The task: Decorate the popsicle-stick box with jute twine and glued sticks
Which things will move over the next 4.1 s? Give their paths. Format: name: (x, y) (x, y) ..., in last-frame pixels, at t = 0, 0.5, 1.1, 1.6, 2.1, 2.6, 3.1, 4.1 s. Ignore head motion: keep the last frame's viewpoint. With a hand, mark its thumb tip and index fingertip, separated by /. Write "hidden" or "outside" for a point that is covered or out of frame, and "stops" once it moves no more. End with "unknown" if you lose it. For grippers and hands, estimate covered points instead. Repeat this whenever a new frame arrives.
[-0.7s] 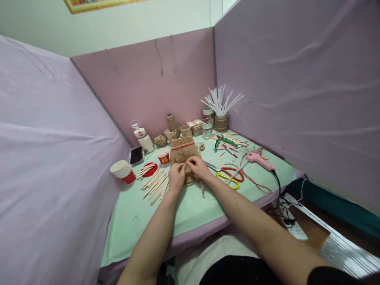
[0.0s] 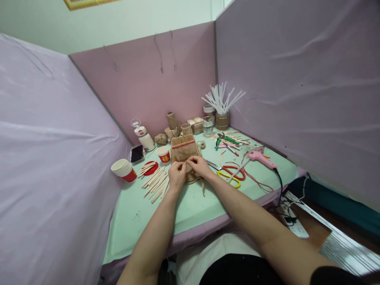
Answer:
length of braided jute twine: (191, 183) (191, 183) (194, 185) (192, 184) (192, 184) (192, 192) (193, 186) (192, 189)

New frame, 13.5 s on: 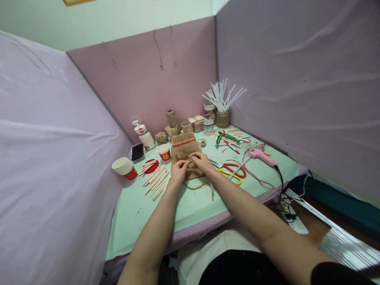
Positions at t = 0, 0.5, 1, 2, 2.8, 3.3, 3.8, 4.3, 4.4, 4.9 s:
right hand: (191, 156)/(189, 158) (189, 158)/(190, 159) (190, 157)/(189, 159) (191, 156)/(189, 153) (199, 158)/(198, 160) (200, 158)/(198, 160) (189, 157)/(191, 159) (189, 158)/(189, 160) (189, 158)/(189, 159) (192, 156)/(194, 159)

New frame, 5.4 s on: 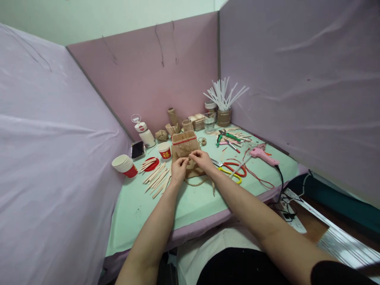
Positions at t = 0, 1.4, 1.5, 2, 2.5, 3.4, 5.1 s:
left hand: (188, 158)/(190, 161) (188, 159)/(188, 160) (188, 159)/(188, 160) (187, 159)/(187, 159) (187, 159)/(187, 159) (185, 160)/(186, 160) (195, 166)/(194, 169)

